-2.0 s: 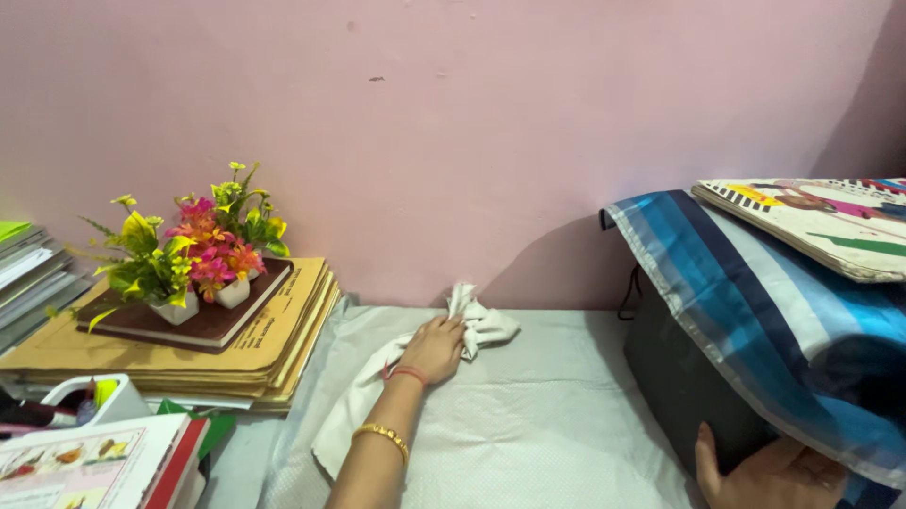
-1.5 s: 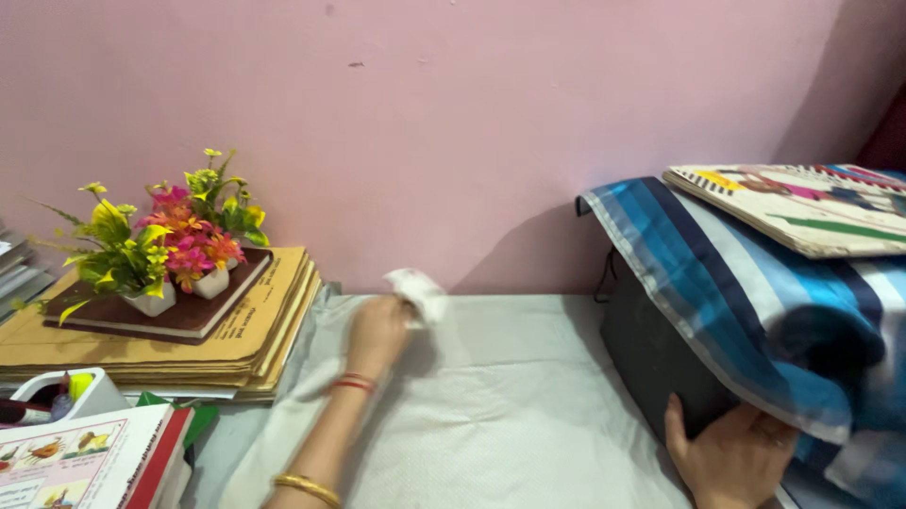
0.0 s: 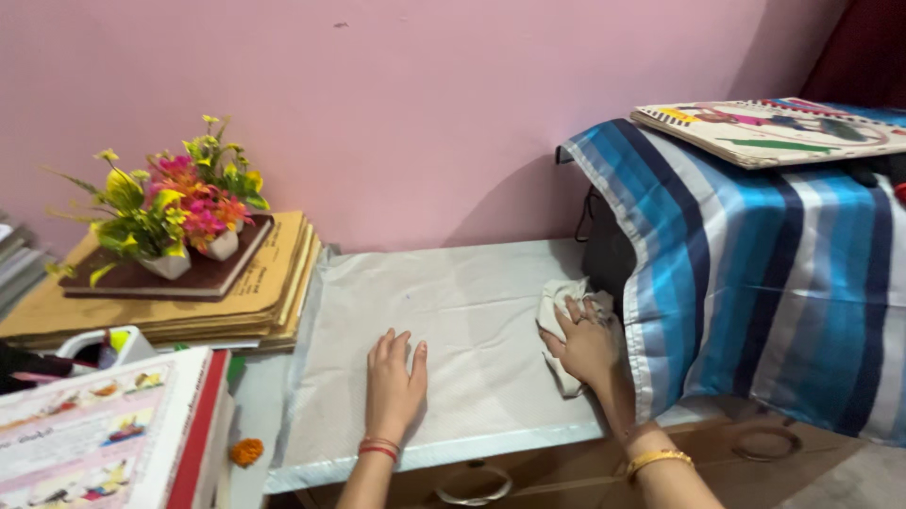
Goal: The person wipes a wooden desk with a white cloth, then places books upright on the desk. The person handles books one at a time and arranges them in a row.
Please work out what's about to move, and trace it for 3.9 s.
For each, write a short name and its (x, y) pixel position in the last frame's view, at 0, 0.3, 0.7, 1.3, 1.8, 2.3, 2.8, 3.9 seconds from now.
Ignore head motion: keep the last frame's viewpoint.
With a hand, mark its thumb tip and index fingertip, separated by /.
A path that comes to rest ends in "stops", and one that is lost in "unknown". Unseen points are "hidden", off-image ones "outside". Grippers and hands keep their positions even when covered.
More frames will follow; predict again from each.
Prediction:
white cloth: (569, 334) (463, 355) (422, 428) outside outside outside outside (539, 373)
red books with illustrated white back cover: (106, 438) (106, 438) (106, 438) (106, 438) (127, 421) (120, 413) (213, 373) (519, 216)
left hand: (423, 349)/(408, 337) (377, 345)/(378, 336) (354, 365)/(365, 357) (282, 505)/(247, 477) outside outside (160, 423)/(165, 418) (548, 287)/(531, 279)
right hand: (546, 335)/(553, 303) (462, 375)/(452, 342) (415, 399)/(398, 384) (191, 443)/(224, 389) outside (73, 490)/(31, 447) (205, 435)/(190, 401) (525, 284)/(540, 245)

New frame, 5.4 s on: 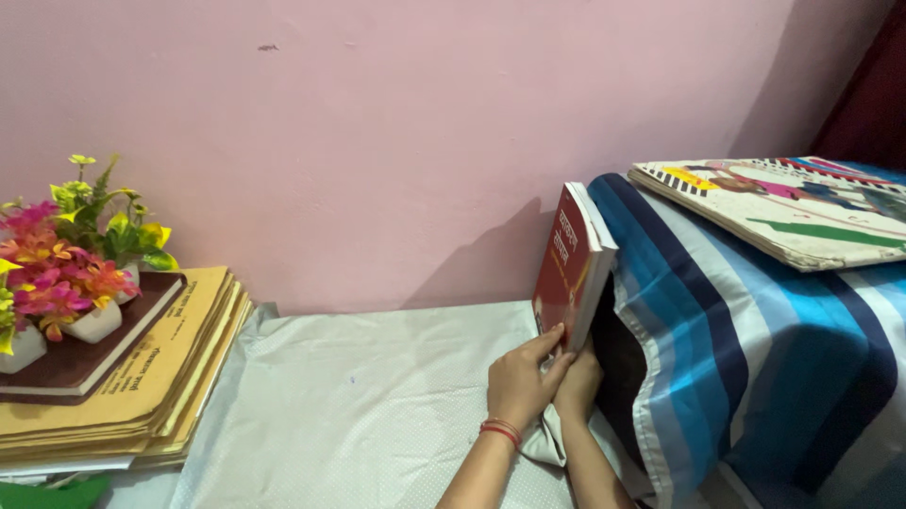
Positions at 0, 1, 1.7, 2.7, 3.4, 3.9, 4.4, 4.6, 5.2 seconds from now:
white cloth: (545, 436) (550, 437) (491, 472) outside outside outside outside outside (514, 430)
red books with illustrated white back cover: (572, 271) (581, 275) (589, 263) stops
thick books with green-bordered and blue covers: hidden hidden hidden hidden hidden hidden hidden outside (563, 276)
left hand: (572, 355)/(563, 327) (564, 352)/(555, 342) (494, 393)/(483, 401) outside outside outside outside outside (570, 323)/(522, 273)
right hand: (557, 338)/(571, 326) (558, 348)/(577, 353) (502, 412)/(517, 393) outside outside outside outside outside/(276, 472) (548, 340)/(568, 312)

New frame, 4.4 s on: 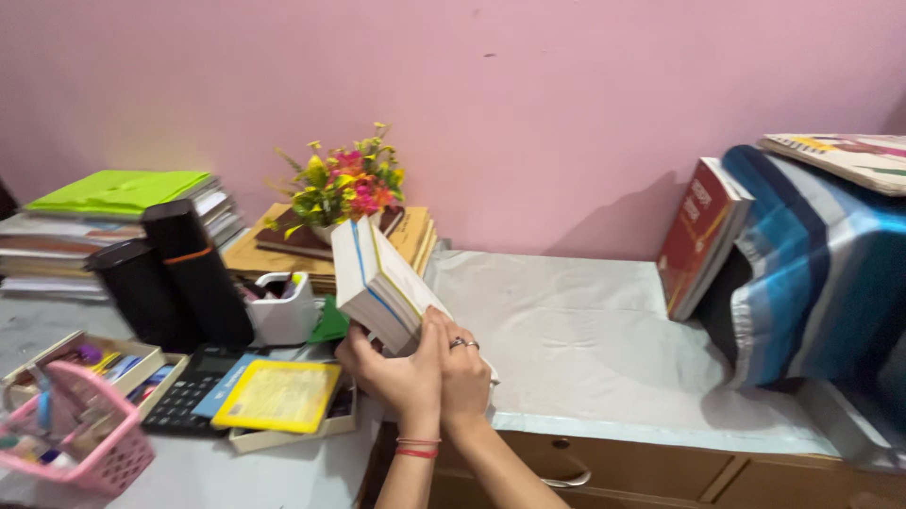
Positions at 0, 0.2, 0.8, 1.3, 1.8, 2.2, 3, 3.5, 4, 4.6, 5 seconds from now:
white cloth: (488, 376) (531, 359) (637, 315) (708, 286) (691, 306) (688, 307) (683, 299) (687, 300) (680, 300) (631, 329) (621, 349)
red books with illustrated white back cover: (702, 238) (702, 238) (702, 238) (702, 238) (702, 238) (702, 238) (716, 226) (716, 221) (726, 230) stops
thick books with green-bordered and blue covers: (385, 286) (453, 251) (671, 223) (684, 232) (684, 229) (688, 230) (684, 223) (683, 220) (687, 224) stops
left hand: (430, 314)/(363, 312) (505, 285)/(446, 274) (689, 252)/(654, 215) (701, 277)/(657, 242) (704, 271)/(666, 231) (696, 284)/(671, 230) (696, 286)/(658, 233) (703, 285)/(659, 237) (679, 294)/(652, 272) (630, 343)/(625, 320) (630, 352)/(624, 331)
right hand: (432, 344)/(437, 308) (496, 317)/(506, 282) (668, 270)/(687, 253) (679, 278)/(713, 274) (667, 305)/(722, 284) (669, 298)/(723, 285) (673, 298)/(721, 272) (666, 298)/(708, 286) (671, 299)/(692, 289) (634, 335)/(642, 318) (617, 355)/(631, 334)

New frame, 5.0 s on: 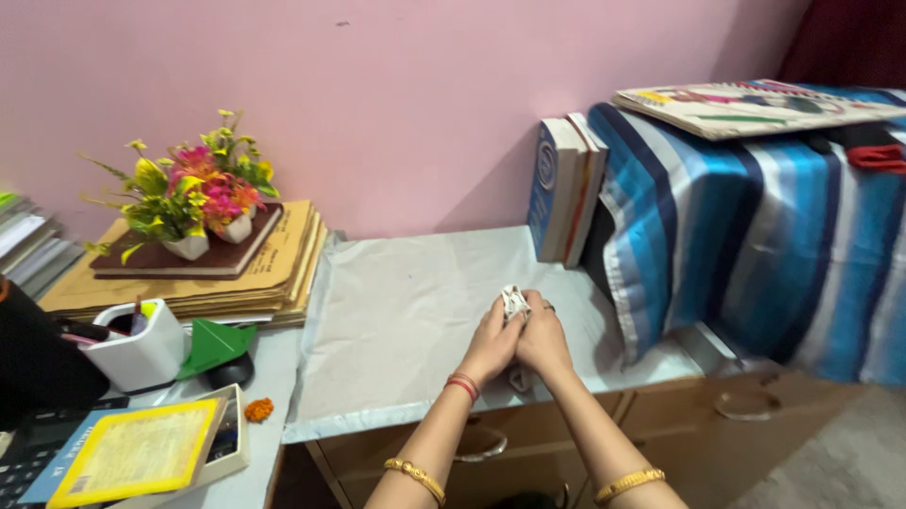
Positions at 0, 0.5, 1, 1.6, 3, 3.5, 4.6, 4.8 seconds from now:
white cloth: (514, 311) (609, 349) (815, 458) outside outside outside (471, 318) (459, 274)
bunch of thin books with cream cover: hidden outside outside outside outside outside (517, 256) (492, 219)
left hand: (520, 313)/(515, 293) (610, 340)/(615, 336) (809, 401)/(808, 401) outside outside outside (473, 256)/(469, 259) (458, 225)/(453, 232)
right hand: (512, 317)/(522, 294) (602, 363)/(622, 312) (804, 443)/(834, 386) outside outside outside (535, 294)/(567, 264) (497, 258)/(525, 239)

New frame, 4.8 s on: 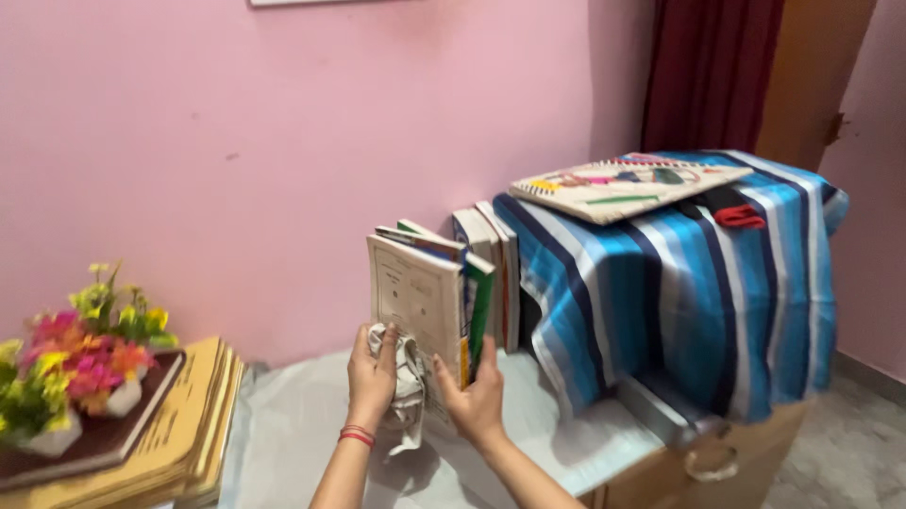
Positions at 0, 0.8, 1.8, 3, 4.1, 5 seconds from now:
white cloth: (403, 382) (428, 359) (425, 355) (422, 355) (432, 364) (525, 431)
bunch of thin books with cream cover: (428, 318) (457, 282) (455, 274) (453, 275) (457, 283) (457, 283)
left hand: (393, 330)/(390, 337) (482, 333)/(447, 299) (481, 323)/(449, 291) (474, 336)/(449, 299) (474, 376)/(459, 358) (577, 446)/(567, 409)
right hand: (439, 360)/(463, 335) (480, 337)/(494, 319) (472, 331)/(511, 300) (472, 337)/(487, 327) (478, 379)/(482, 377) (576, 442)/(581, 414)

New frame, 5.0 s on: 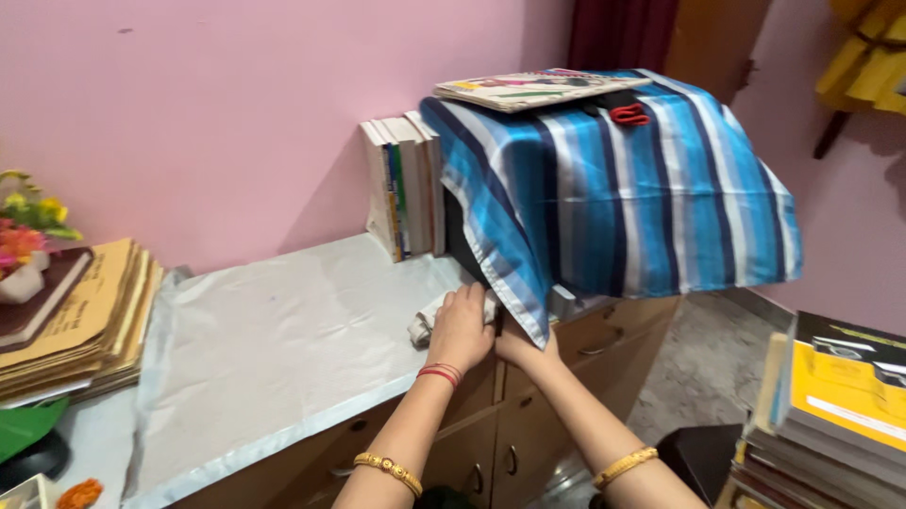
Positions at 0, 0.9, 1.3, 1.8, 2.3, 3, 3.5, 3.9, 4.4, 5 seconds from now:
white cloth: (442, 317) (706, 355) (775, 431) (777, 444) (775, 441) (695, 431) (475, 399) (299, 355) (285, 266) (332, 290)
yellow and black books: (849, 385) (849, 385) (868, 389) (855, 393) (851, 385) (768, 341) (544, 296) (378, 270) (305, 192) (368, 207)
left hand: (488, 327)/(481, 296) (759, 354)/(740, 334) (814, 381)/(788, 366) (815, 392)/(809, 395) (821, 385)/(811, 399) (742, 369)/(747, 366) (513, 329)/(517, 306) (334, 305)/(334, 273) (302, 229)/(295, 209) (373, 236)/(346, 213)
right hand: (491, 332)/(497, 309) (760, 374)/(755, 349) (869, 383)/outside (898, 404)/(902, 418) outside (851, 392)/(883, 364) (592, 361)/(629, 314) (383, 326)/(418, 284) (317, 236)/(346, 213) (386, 256)/(398, 245)

